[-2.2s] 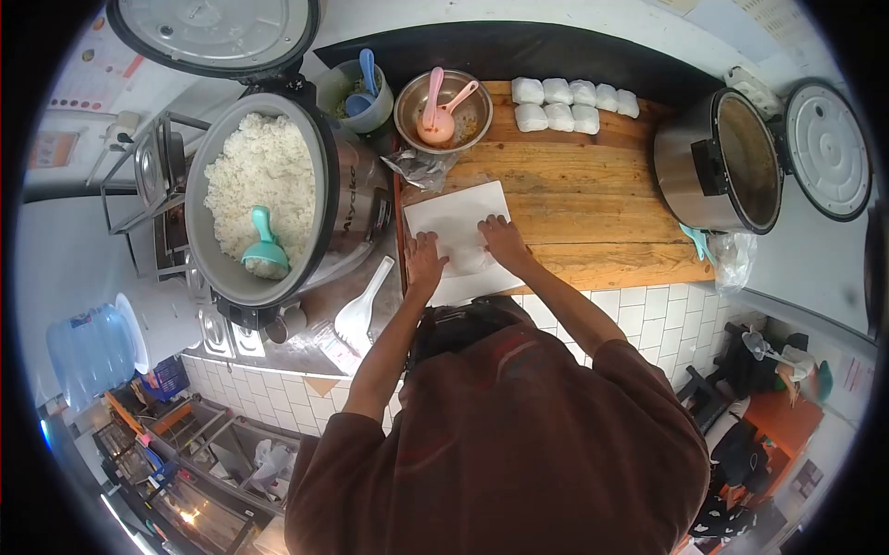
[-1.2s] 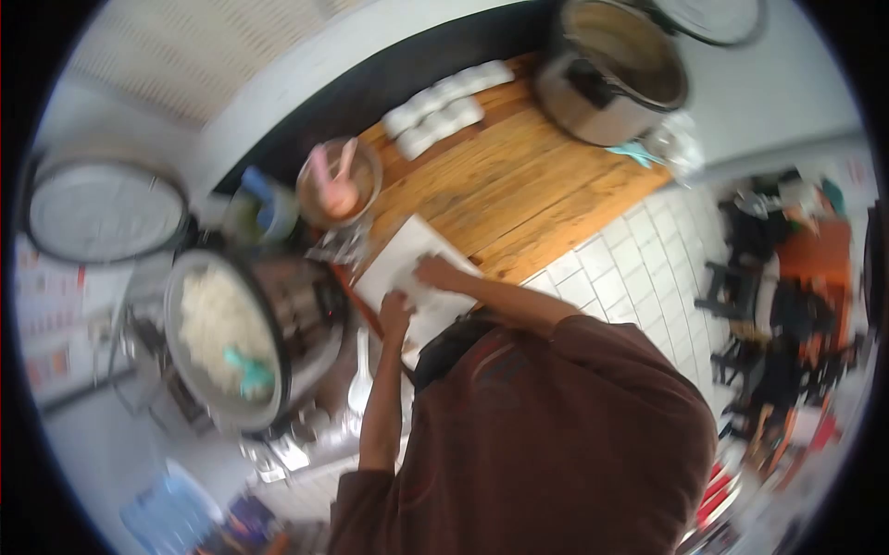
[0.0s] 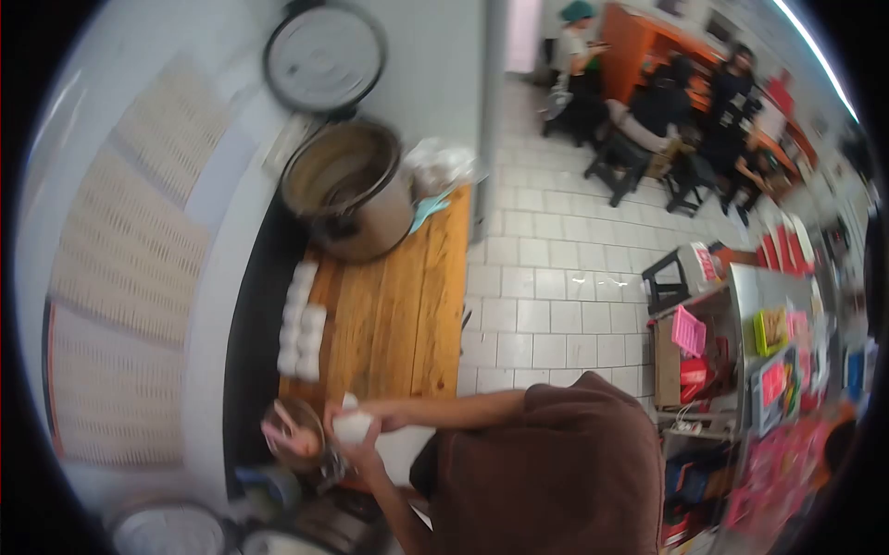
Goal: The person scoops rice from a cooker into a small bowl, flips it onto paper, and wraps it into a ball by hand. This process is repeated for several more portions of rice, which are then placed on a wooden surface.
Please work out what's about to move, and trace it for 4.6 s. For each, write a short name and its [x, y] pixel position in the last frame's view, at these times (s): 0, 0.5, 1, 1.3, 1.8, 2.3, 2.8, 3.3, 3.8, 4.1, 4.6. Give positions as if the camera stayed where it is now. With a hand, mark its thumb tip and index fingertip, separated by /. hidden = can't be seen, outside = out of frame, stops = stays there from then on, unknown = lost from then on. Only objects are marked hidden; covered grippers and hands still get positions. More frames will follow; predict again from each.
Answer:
teal rice scoop: outside outside outside outside outside outside [392, 455] [404, 456] [399, 455] [272, 459] outside
white paper rice wrap: [353, 425] [356, 404] [330, 292] [333, 293] [310, 328] [310, 328] [310, 328] [310, 328] [310, 328] [310, 328] hidden
left hand: [381, 423]/[336, 409] [318, 422]/[334, 400] [373, 464]/[378, 460] [407, 489]/[411, 486] [417, 500]/[415, 498] [419, 495]/[414, 494] [436, 458]/[393, 474] [432, 459]/[389, 478] [434, 459]/[391, 477] outside outside
right hand: [342, 413]/[334, 425] [348, 414]/[342, 396] [320, 293]/[328, 282] [326, 290]/[335, 277] outside outside [401, 441]/[404, 442] [421, 430]/[402, 449] [414, 430]/[391, 438] [301, 451]/[281, 441] outside

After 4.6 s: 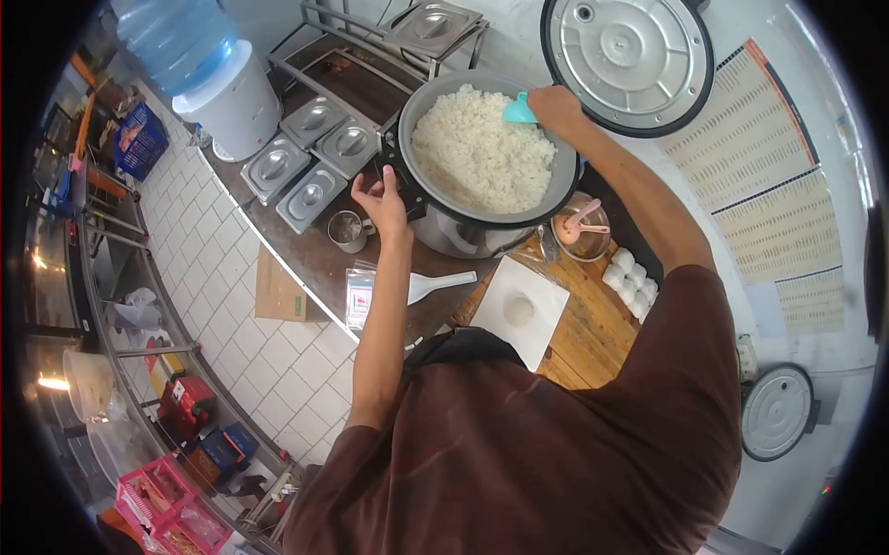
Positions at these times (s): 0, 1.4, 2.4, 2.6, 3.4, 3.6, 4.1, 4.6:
teal rice scoop: [520, 110] [475, 156] [464, 166] [453, 174] [451, 153] [431, 161] [449, 180] [451, 182]
left hand: [392, 169]/[368, 176] [388, 170]/[375, 176] [388, 171]/[373, 175] [388, 170]/[374, 175] [389, 168]/[377, 174] [388, 167]/[376, 173] [382, 176]/[372, 180] [488, 313]/[483, 310]
right hand: [543, 106]/[543, 100] [509, 166]/[510, 164] [494, 166]/[503, 168] [483, 177]/[494, 177] [491, 162]/[497, 172] [461, 170]/[465, 170] [490, 162]/[499, 160] [559, 300]/[561, 300]

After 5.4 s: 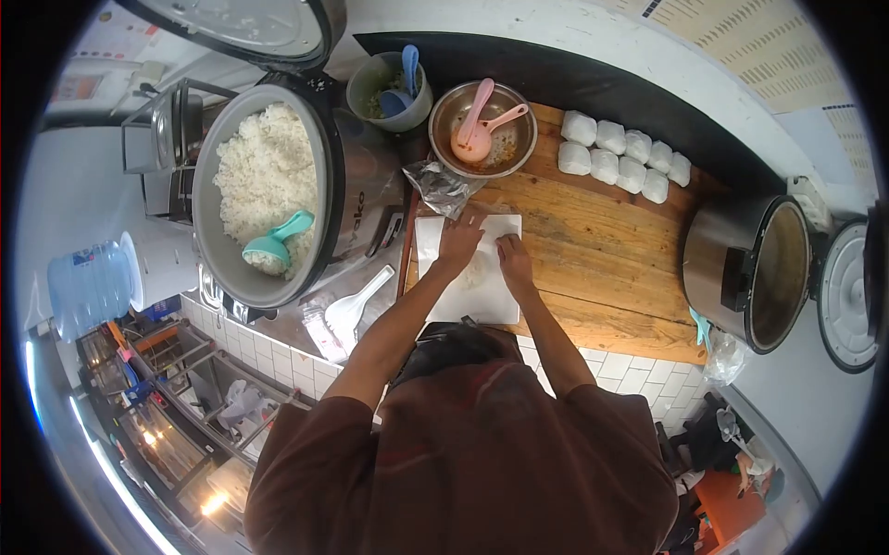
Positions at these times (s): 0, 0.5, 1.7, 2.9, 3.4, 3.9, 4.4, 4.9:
white paper rice wrap: [469, 269] [470, 271] [471, 268] [464, 304] [466, 299] [466, 295] [466, 284] [468, 288]
left hand: [484, 234]/[484, 216] [487, 239]/[489, 232] [444, 274]/[431, 263] [443, 299]/[446, 294] [467, 331]/[470, 321] [460, 289]/[459, 285] [448, 285]/[445, 276] [447, 293]/[446, 283]
right hand: [502, 247]/[501, 242] [504, 257]/[516, 235] [500, 274]/[506, 266] [476, 294]/[472, 290] [475, 323]/[461, 295] [479, 296]/[483, 283] [490, 279]/[495, 268] [490, 286]/[486, 278]

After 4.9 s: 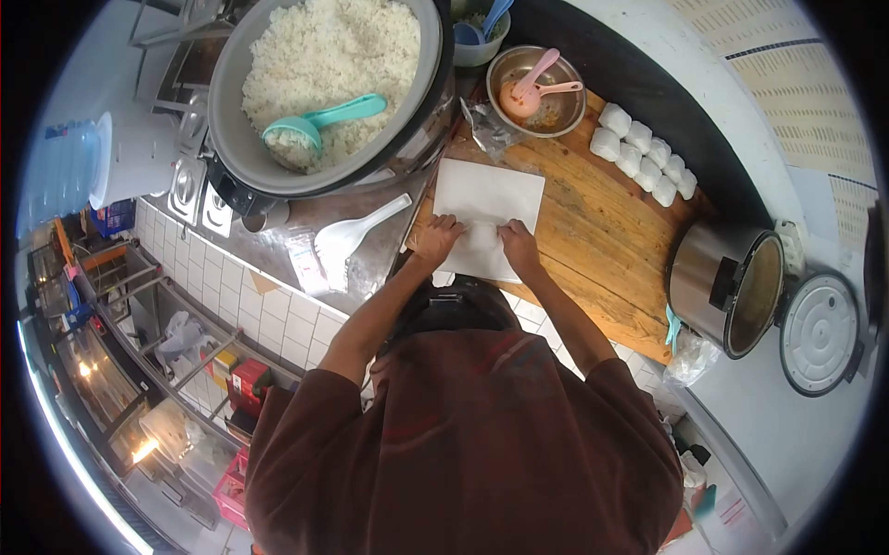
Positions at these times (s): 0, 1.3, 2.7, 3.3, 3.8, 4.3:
teal rice scoop: [297, 137] [297, 137] [297, 137] [297, 137] [293, 137] [373, 184]
white paper rice wrap: [481, 237] [433, 233] [684, 214] [674, 206] stops
left hand: [459, 238]/[460, 227] [425, 223]/[419, 212] [580, 187]/[576, 180] [472, 234]/[468, 224] [413, 287]/[414, 270] [473, 258]/[466, 217]
right hand: [505, 239]/[502, 231] [457, 230]/[454, 206] [674, 213]/[682, 223] [700, 170]/[698, 175] [333, 123]/[348, 108] [421, 226]/[422, 216]

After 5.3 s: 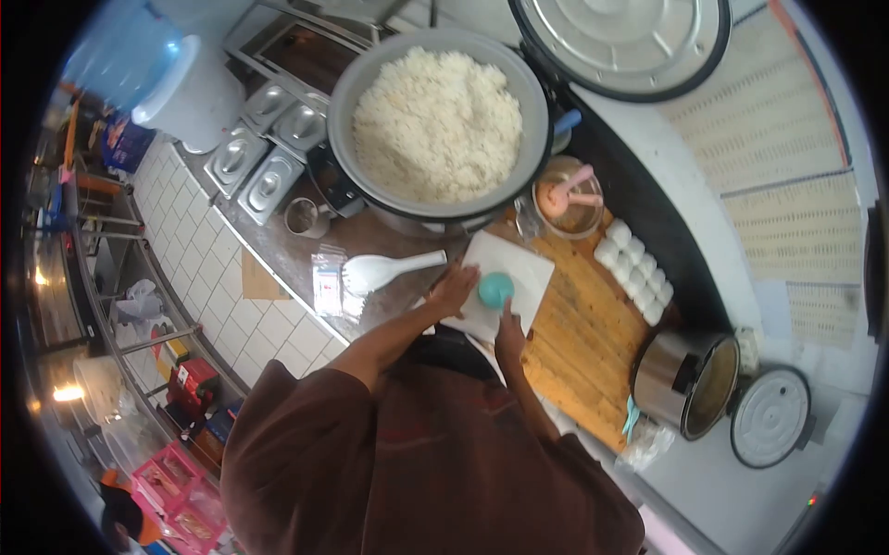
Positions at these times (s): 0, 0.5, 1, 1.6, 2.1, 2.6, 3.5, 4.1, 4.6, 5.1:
teal rice scoop: [496, 290] [435, 82] [394, 139] [398, 137] [402, 135] [396, 132] [398, 142] [390, 167] [408, 163] [408, 163]
left hand: [462, 318]/[479, 272] [309, 163]/[293, 157] [310, 160]/[309, 156] [309, 162]/[300, 154] [302, 163]/[298, 158] [315, 158]/[312, 152] [315, 159]/[311, 152] [313, 164]/[304, 156] [309, 180]/[296, 173] unknown
right hand: [509, 322]/[516, 300] [483, 90]/[486, 84] [428, 124]/[417, 113] [452, 156]/[460, 152] [427, 140]/[433, 134] [438, 131]/[439, 115] [432, 153]/[441, 155] [415, 170]/[431, 170] [466, 130]/[476, 128] unknown

